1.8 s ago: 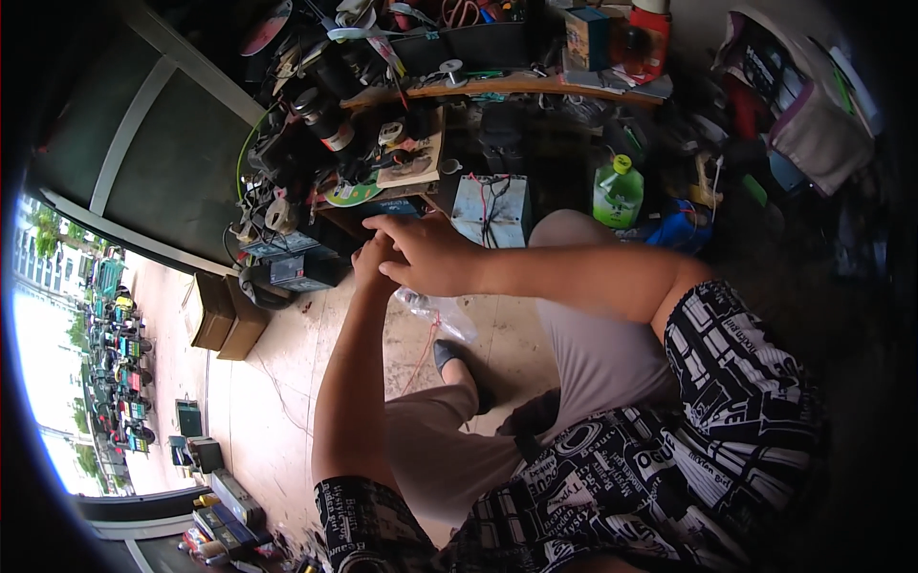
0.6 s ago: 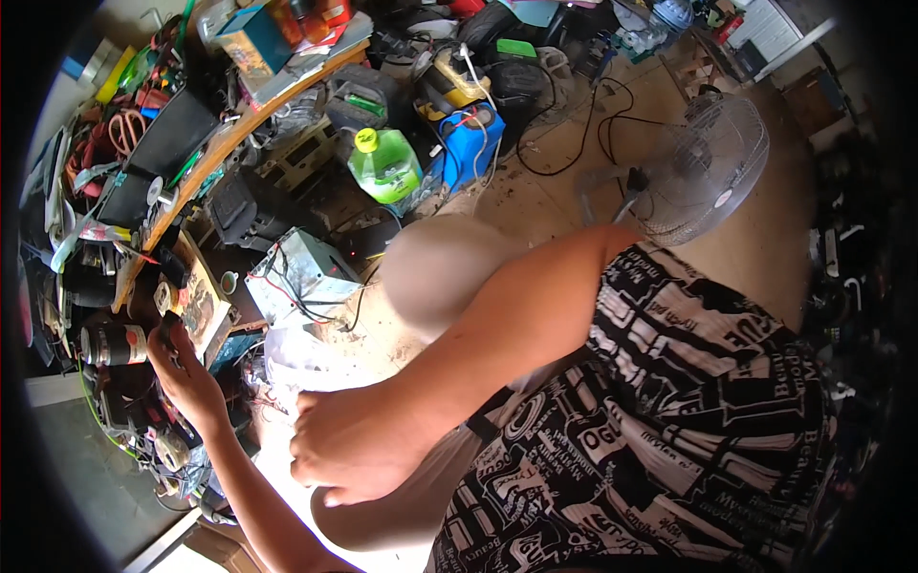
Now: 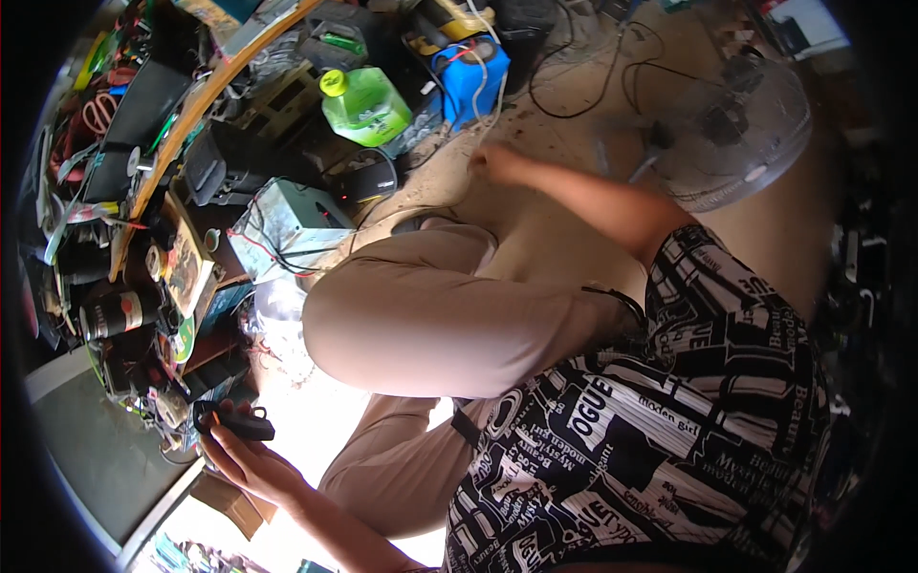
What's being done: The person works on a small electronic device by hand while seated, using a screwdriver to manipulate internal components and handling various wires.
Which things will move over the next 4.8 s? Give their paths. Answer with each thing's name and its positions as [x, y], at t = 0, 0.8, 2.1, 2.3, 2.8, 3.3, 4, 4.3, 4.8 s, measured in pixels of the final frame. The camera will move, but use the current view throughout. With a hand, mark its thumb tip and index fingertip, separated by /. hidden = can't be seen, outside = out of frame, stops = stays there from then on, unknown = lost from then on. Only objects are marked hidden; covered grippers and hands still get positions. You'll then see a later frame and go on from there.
black and orange bike light with heart-shaped end: [237, 424] [216, 425] [189, 401] [232, 391] [190, 390] [188, 380] [173, 354] [185, 365] [188, 363]
white charging cable: hidden hidden [254, 356] [190, 365] [182, 356] [176, 346] [236, 367] [249, 367] [185, 318]
left hand: [214, 431]/[204, 410] [186, 416]/[190, 383] [208, 402]/[190, 389] [257, 396]/[234, 382] [181, 405]/[172, 364] [181, 384]/[182, 368] [185, 378]/[186, 354] [181, 379]/[189, 365] [188, 375]/[195, 374]
right hand: [473, 171]/[474, 169] [473, 218]/[470, 209] [238, 348]/[239, 344] [151, 350]/[169, 354] [157, 369]/[174, 364] [182, 386]/[188, 363] [179, 336]/[182, 360] [198, 348]/[198, 364] [194, 354]/[183, 333]

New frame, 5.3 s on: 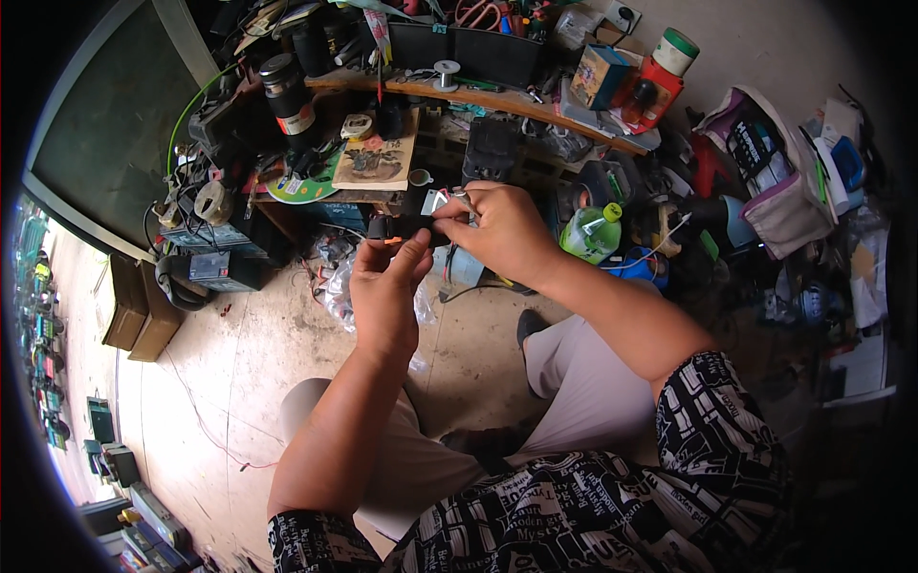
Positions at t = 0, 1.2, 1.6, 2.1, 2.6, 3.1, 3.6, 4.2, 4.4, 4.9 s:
black and orange bike light with heart-shaped end: [409, 226] [421, 221] [435, 211] [449, 206] [455, 197] [455, 196] [453, 206] [452, 219] [461, 216] [431, 210]
white charging cable: [466, 209] [475, 211] [523, 180] [521, 204] [529, 207] [526, 206] [526, 206] [516, 208] [523, 205] [509, 197]
left hand: [416, 238]/[402, 240] [420, 227]/[408, 236] [421, 214]/[427, 219] [430, 208]/[434, 210] [467, 230]/[454, 221] [453, 218]/[449, 218] [448, 209]/[447, 210] [453, 218]/[442, 213] [463, 221]/[450, 214] [435, 214]/[413, 212]
right hand: [447, 223]/[446, 210] [460, 216]/[465, 209] [475, 182]/[477, 174] [473, 220]/[474, 220] [481, 234]/[479, 208] [481, 229]/[488, 207] [481, 226]/[482, 222] [477, 227]/[479, 230] [481, 226]/[486, 231] [508, 209]/[517, 194]

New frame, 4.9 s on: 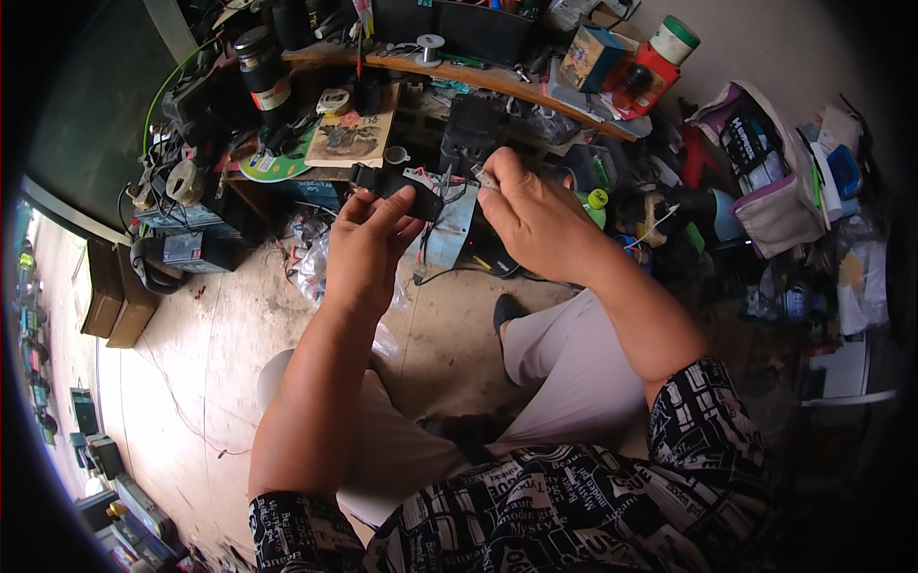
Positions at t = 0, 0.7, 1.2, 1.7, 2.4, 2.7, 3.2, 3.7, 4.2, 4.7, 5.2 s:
black and orange bike light with heart-shaped end: [402, 191] [412, 202] [422, 206] [425, 211] [431, 214] [435, 217] [443, 227] [432, 212] [446, 223] [442, 214] [458, 145]
white charging cable: [486, 179] [457, 214] [468, 216] [472, 228] [476, 225] [482, 221] [482, 232] [484, 232] [485, 232] [485, 231] [487, 169]
left hand: [405, 195]/[383, 193] [410, 202]/[396, 205] [425, 207]/[404, 204] [438, 217]/[413, 212] [436, 218]/[427, 217] [438, 220]/[436, 218] [447, 226]/[445, 225] [444, 233]/[434, 229] [454, 227]/[439, 232] [449, 223]/[445, 223] [460, 194]/[446, 161]
right hand: [485, 192]/[495, 176] [470, 216]/[477, 211] [477, 219]/[477, 211] [472, 230]/[481, 222] [481, 233]/[485, 224] [484, 230]/[488, 225] [487, 238]/[492, 232] [491, 264]/[492, 258] [490, 241]/[491, 234] [483, 243]/[488, 231] [490, 177]/[483, 174]

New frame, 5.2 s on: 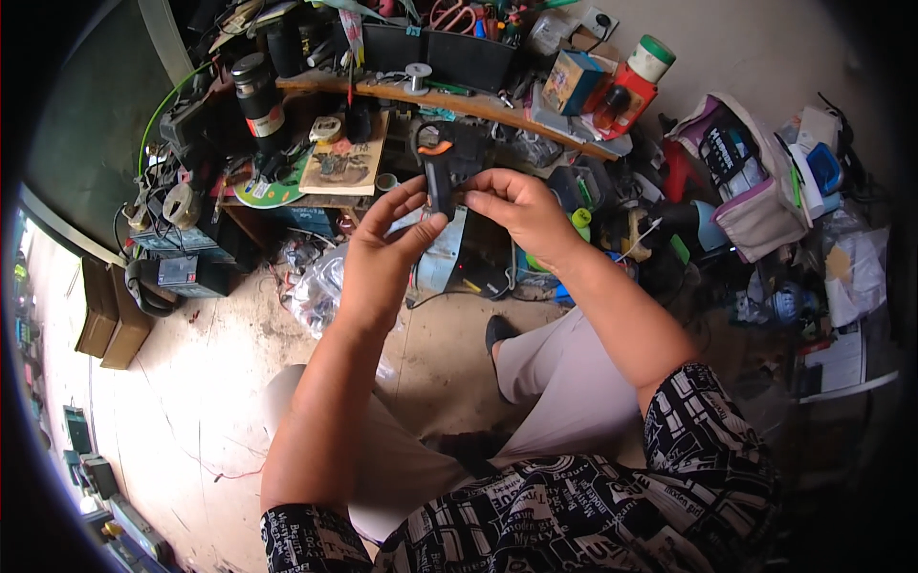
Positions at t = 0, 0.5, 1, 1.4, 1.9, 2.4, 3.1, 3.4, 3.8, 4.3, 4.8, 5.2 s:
black and orange bike light with heart-shaped end: [438, 175] [446, 181] [448, 185] [463, 174] [483, 181] [440, 214] [453, 219] [456, 217] [452, 216] [465, 222] [488, 236] [486, 242]
white charging cable: [466, 196] [490, 250] [501, 260] [482, 253] [433, 241] [443, 264] [442, 275] [452, 274] [459, 272] [480, 272] [506, 280] [503, 285]
left hand: [440, 220]/[428, 189] [451, 231]/[425, 193] [452, 244]/[431, 207] [444, 234]/[428, 189] [416, 217]/[411, 200] [399, 214]/[409, 219] [411, 234]/[424, 235] [416, 235]/[429, 240] [412, 233]/[427, 236] [420, 233]/[436, 234] [447, 250]/[459, 252] [450, 254]/[459, 261]
right hand: [469, 203]/[462, 201] [462, 208]/[449, 200] [460, 215]/[449, 208] [453, 217]/[446, 194] [501, 181]/[481, 181] [469, 207]/[472, 210] [457, 240]/[450, 212] [462, 236]/[449, 212] [465, 232]/[449, 210] [475, 242]/[460, 210] [496, 261]/[482, 227] [491, 255]/[480, 232]

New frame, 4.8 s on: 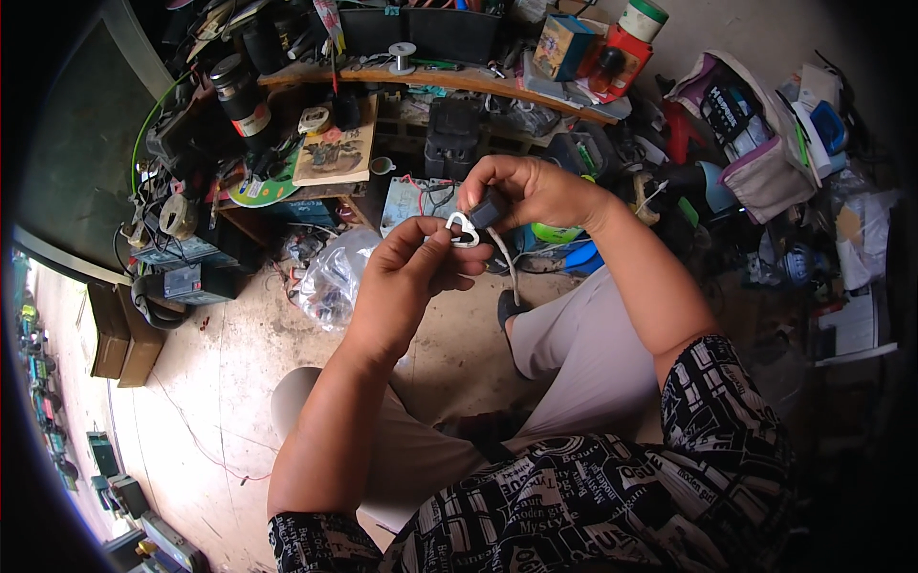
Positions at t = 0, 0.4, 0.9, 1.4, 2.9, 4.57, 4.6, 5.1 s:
black and orange bike light with heart-shaped end: [483, 213] [481, 220] [482, 219] [481, 226] [462, 211] [459, 219] stops
white charging cable: [506, 258] [503, 263] [502, 261] [498, 265] [496, 259] [530, 265] [530, 265] [516, 257]
right hand: [494, 238]/[476, 204] [488, 232]/[473, 210] [491, 237]/[477, 210] [488, 229]/[474, 216] [476, 177]/[461, 160] [451, 176]/[450, 187] [450, 176]/[449, 187] [449, 179]/[444, 196]

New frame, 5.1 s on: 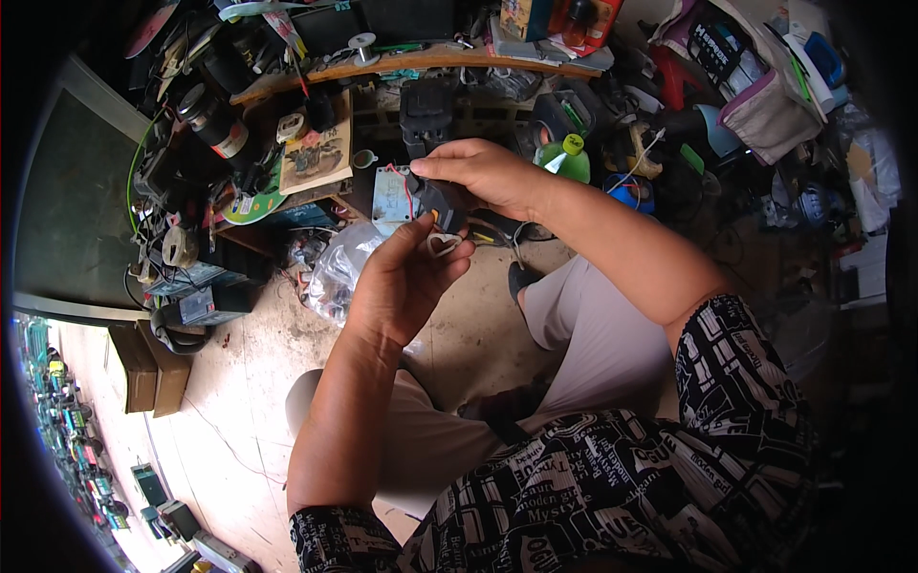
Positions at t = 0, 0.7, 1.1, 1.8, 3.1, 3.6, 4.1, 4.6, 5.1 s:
black and orange bike light with heart-shaped end: [439, 205] [432, 205] [407, 189] [403, 180] [372, 178] [379, 181] [387, 172] [390, 166] [410, 174]
white charging cable: [502, 233] [490, 227] [462, 208] [456, 188] [406, 180] [416, 209] [410, 210] [479, 183] [475, 192]
left hand: [416, 219]/[436, 217] [403, 214]/[434, 221] [380, 211]/[414, 204] [383, 205]/[407, 195] [353, 209]/[360, 191] [362, 207]/[365, 189] [379, 205]/[366, 178] [397, 210]/[378, 183] [376, 202]/[386, 193]
right hand: [417, 165]/[418, 182] [421, 171]/[437, 182] [428, 150]/[437, 167] [439, 201]/[446, 190] [409, 169]/[417, 166] [414, 171]/[420, 172] [418, 148]/[417, 160] [433, 116]/[418, 143] [435, 115]/[417, 147]

